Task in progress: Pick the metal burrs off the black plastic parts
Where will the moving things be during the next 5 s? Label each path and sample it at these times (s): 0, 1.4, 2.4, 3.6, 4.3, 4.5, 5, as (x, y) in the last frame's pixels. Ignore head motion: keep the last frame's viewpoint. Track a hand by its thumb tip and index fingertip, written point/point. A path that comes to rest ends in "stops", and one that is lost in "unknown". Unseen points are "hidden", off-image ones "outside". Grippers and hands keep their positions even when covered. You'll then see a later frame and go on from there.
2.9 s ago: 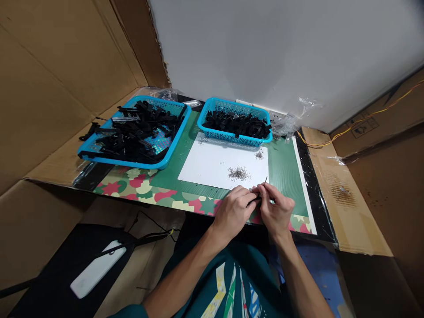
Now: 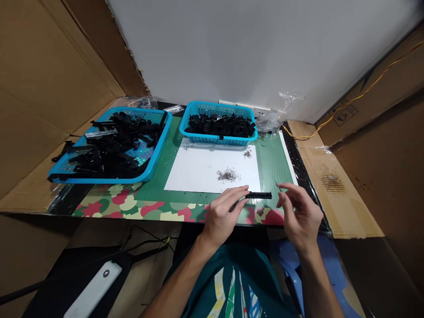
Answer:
black plastic strap piece: (255, 195) (234, 167) (213, 109) hidden hidden hidden hidden
black plastic strap piece: hidden hidden hidden (168, 133) (242, 152) (239, 149) (237, 150)
left hand: (246, 199)/(253, 193) (227, 174)/(230, 169) (216, 108)/(219, 111) (183, 127)/(183, 132) (241, 154)/(246, 154) (235, 156)/(244, 153) (241, 155)/(245, 153)
right hand: (281, 194)/(276, 187) (250, 156)/(250, 159) (251, 153)/(247, 156) (249, 156)/(246, 158) (252, 150)/(250, 154) (252, 150)/(250, 155) (248, 149)/(248, 154)

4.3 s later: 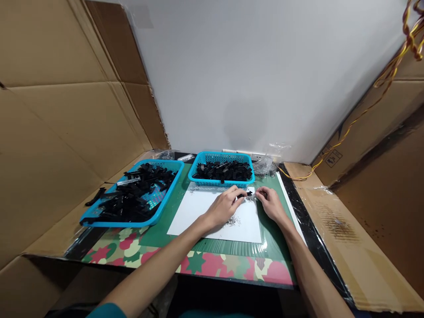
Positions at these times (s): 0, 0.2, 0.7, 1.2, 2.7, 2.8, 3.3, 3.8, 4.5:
black plastic strap piece: (244, 195) (242, 192) (241, 193) (241, 195) (242, 195) (242, 196) (247, 203) (252, 227) (251, 228)
left hand: (244, 197)/(249, 196) (239, 199)/(247, 196) (244, 198)/(248, 195) (245, 199)/(247, 200) (245, 197)/(246, 202) (245, 197)/(246, 203) (249, 209)/(250, 198) (258, 238)/(257, 229) (255, 236)/(256, 230)
right hand: (255, 192)/(254, 195) (255, 192)/(255, 196) (250, 192)/(252, 196) (245, 194)/(248, 199) (246, 198)/(246, 200) (246, 198)/(246, 200) (260, 199)/(263, 203) (260, 221)/(259, 223) (258, 222)/(258, 226)

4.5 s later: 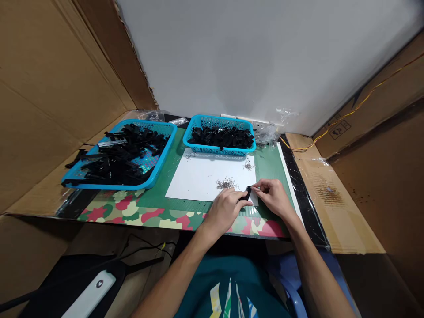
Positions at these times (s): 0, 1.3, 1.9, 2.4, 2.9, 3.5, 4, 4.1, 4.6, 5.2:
black plastic strap piece: (246, 193) (245, 193) (210, 180) (218, 184) (226, 189) (228, 188) (228, 188) (226, 187) (231, 192) (232, 193)
thin metal pick tool: hidden (260, 177) hidden hidden hidden hidden hidden hidden (239, 216) (241, 217)
left hand: (250, 200)/(251, 195) (247, 199)/(249, 195) (210, 187)/(212, 187) (221, 194)/(228, 190) (230, 193)/(230, 201) (231, 202)/(235, 204) (227, 200)/(236, 202) (224, 200)/(235, 198) (229, 204)/(232, 186) (230, 206)/(231, 188)
right hand: (252, 188)/(252, 192) (252, 180)/(253, 186) (242, 189)/(239, 189) (236, 191)/(237, 196) (234, 200)/(228, 198) (236, 204)/(234, 205) (238, 204)/(235, 204) (239, 203)/(236, 203) (235, 206)/(229, 205) (236, 207)/(229, 206)

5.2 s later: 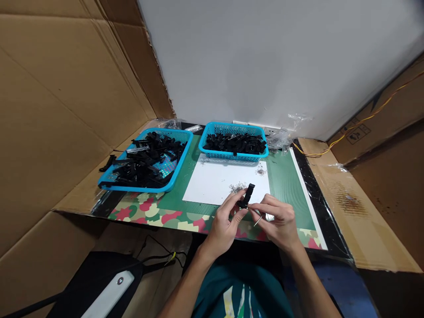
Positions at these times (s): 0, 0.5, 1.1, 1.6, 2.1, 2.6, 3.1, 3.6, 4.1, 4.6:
black plastic strap piece: (247, 196) (245, 199) (241, 200) (240, 203) (244, 200) (248, 209) (248, 210) (249, 209) (252, 205) (244, 176)
thin metal pick tool: (258, 220) (256, 220) (253, 207) (260, 203) (268, 199) (275, 195) (277, 196) (279, 197) (281, 197) (300, 192)
left hand: (246, 208)/(247, 191) (245, 208)/(250, 190) (237, 199)/(245, 193) (246, 204)/(249, 193) (246, 204)/(248, 199) (251, 209)/(251, 207) (250, 209)/(253, 208) (247, 210)/(252, 212) (248, 208)/(250, 204) (239, 180)/(235, 175)
right hand: (252, 209)/(246, 208) (252, 208)/(245, 209) (253, 206)/(242, 202) (258, 201)/(250, 201) (279, 191)/(277, 188) (265, 195)/(266, 198) (258, 199)/(259, 205) (256, 202)/(254, 209) (288, 183)/(276, 183) (325, 180)/(296, 166)

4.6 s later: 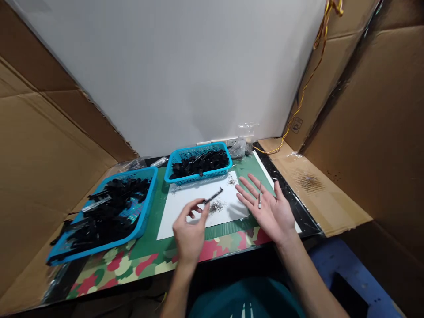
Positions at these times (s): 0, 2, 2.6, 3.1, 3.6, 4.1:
thin metal pick tool: (260, 196) (284, 212) (262, 215) (234, 232) (237, 229) hidden
small clear zip bag: (159, 163) hidden (147, 148) (212, 221) (216, 230) (223, 245)
right hand: (275, 178)/(250, 174) (278, 215)/(273, 209) (258, 216)/(253, 215) (235, 235)/(235, 236) (239, 234)/(239, 234) (239, 233)/(234, 234)

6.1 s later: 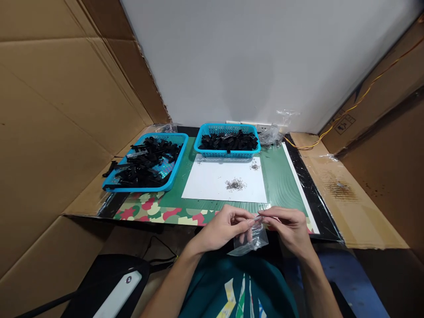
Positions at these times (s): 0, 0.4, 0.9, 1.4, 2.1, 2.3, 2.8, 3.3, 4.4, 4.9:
small clear zip bag: (250, 237) (248, 242) (246, 237) (245, 233) (242, 238) (239, 244) (242, 239) (237, 235) (238, 233) (244, 232)
left hand: (258, 221)/(263, 229) (258, 229)/(261, 235) (252, 230)/(252, 234) (257, 223)/(255, 230) (254, 228)/(255, 237) (252, 230)/(249, 244) (253, 228)/(251, 238) (246, 231)/(249, 235) (246, 217)/(243, 227) (249, 216)/(246, 220)
right hand: (262, 217)/(259, 215) (258, 223)/(257, 224) (255, 225)/(252, 223) (260, 226)/(263, 232) (258, 228)/(255, 230) (258, 229)/(252, 229) (254, 228)/(255, 231) (251, 227)/(252, 229) (250, 218)/(248, 221) (248, 211)/(247, 217)

